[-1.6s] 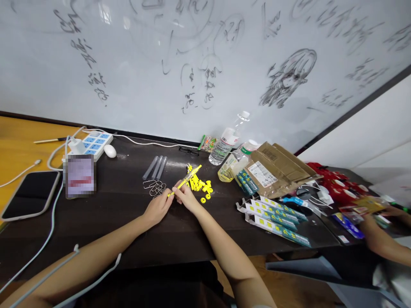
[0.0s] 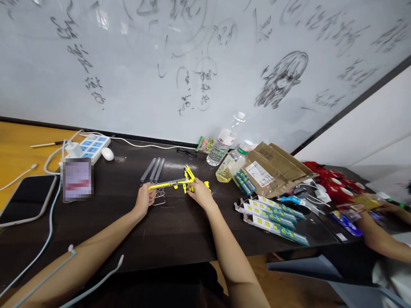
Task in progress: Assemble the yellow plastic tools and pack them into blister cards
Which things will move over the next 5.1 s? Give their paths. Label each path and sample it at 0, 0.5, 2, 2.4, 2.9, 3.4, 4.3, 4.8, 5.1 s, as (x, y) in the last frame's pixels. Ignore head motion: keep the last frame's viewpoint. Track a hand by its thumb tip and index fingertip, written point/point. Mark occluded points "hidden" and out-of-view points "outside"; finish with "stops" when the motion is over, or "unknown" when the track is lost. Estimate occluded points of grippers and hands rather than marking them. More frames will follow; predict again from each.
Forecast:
small yellow plastic cap: hidden hidden hidden hidden hidden (199, 174) (192, 176) (191, 178) (191, 179)
right hand: (189, 191)/(188, 190) (193, 178)/(198, 178) (192, 179)/(193, 180) (207, 172)/(206, 175) (199, 184)/(197, 182) (203, 173)/(204, 174) (196, 176)/(198, 177) stops

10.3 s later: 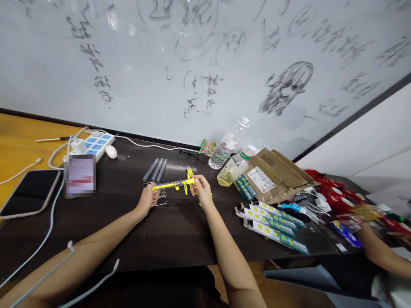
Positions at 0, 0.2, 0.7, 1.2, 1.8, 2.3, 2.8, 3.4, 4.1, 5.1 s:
long yellow tool with clear tube: (173, 184) (174, 185) (179, 186) (184, 192) (185, 191) (179, 190) (172, 191) (176, 189) stops
small yellow plastic cap: (192, 181) (192, 181) (197, 181) (197, 183) (197, 183) (192, 185) (186, 187) (194, 185) (193, 183) (192, 181)
left hand: (156, 183)/(152, 193) (156, 183)/(152, 193) (165, 185)/(167, 194) (175, 202)/(172, 204) (175, 201)/(172, 205) (165, 189)/(165, 197) (160, 182)/(161, 187) (169, 186)/(162, 194) (167, 185)/(162, 193) (170, 190)/(171, 190)
right hand: (196, 179)/(192, 178) (195, 178)/(193, 181) (200, 176)/(197, 180) (201, 176)/(200, 181) (200, 176)/(199, 182) (195, 178)/(195, 183) (188, 182)/(189, 186) (198, 177)/(189, 183) (195, 181)/(195, 180) (196, 178)/(198, 183)

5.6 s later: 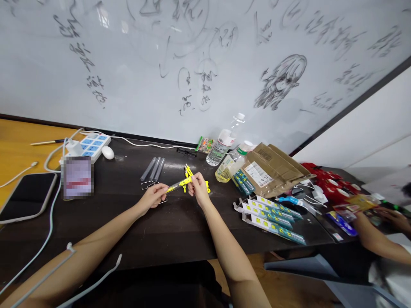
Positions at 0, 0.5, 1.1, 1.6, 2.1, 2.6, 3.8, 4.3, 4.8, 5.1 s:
yellow plastic ring: hidden hidden hidden (190, 179) (185, 187) stops
left hand: (169, 188)/(169, 190) (166, 186)/(166, 191) (160, 182)/(159, 190) (161, 182)/(159, 190) (161, 183)/(155, 193) stops
right hand: (192, 176)/(195, 181) (194, 178)/(194, 177) (176, 191)/(177, 187) (192, 180)/(195, 177) (190, 188)/(191, 184) (190, 188)/(188, 186) (190, 184)/(190, 186) (189, 186)/(191, 187) (190, 183)/(192, 192) (190, 185)/(191, 189)

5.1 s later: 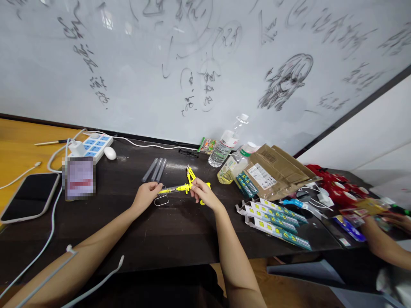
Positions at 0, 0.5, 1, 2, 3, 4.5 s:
yellow plastic ring: (187, 188) (187, 188) (187, 187) (186, 188) (186, 189) (152, 190)
left hand: (163, 185)/(157, 194) (163, 185)/(156, 195) (163, 185)/(156, 195) (163, 185)/(156, 195) (163, 185)/(157, 195) (151, 173)/(164, 185)
right hand: (192, 186)/(193, 190) (192, 184)/(193, 193) (193, 183)/(191, 188) (190, 185)/(191, 191) (191, 184)/(191, 190) (193, 183)/(193, 182)

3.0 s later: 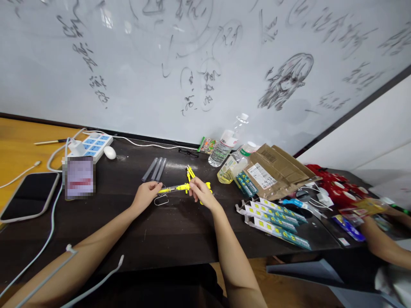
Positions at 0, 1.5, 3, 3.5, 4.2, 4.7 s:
long yellow tool with clear tube: (175, 188) (171, 186) (191, 193) (187, 201) (182, 208) (181, 209)
small yellow plastic cap: hidden hidden (203, 179) (193, 183) (184, 186) (184, 186)
yellow plastic ring: (186, 188) (152, 190) (177, 208) (179, 223) (179, 233) (177, 233)
left hand: (163, 185)/(156, 194) (151, 172)/(164, 185) (176, 212)/(180, 201) (178, 224)/(190, 201) (178, 238)/(190, 199) (176, 236)/(191, 201)
right hand: (191, 184)/(191, 190) (193, 182)/(193, 181) (207, 172)/(200, 179) (198, 175)/(189, 183) (187, 182)/(180, 188) (186, 184)/(182, 184)

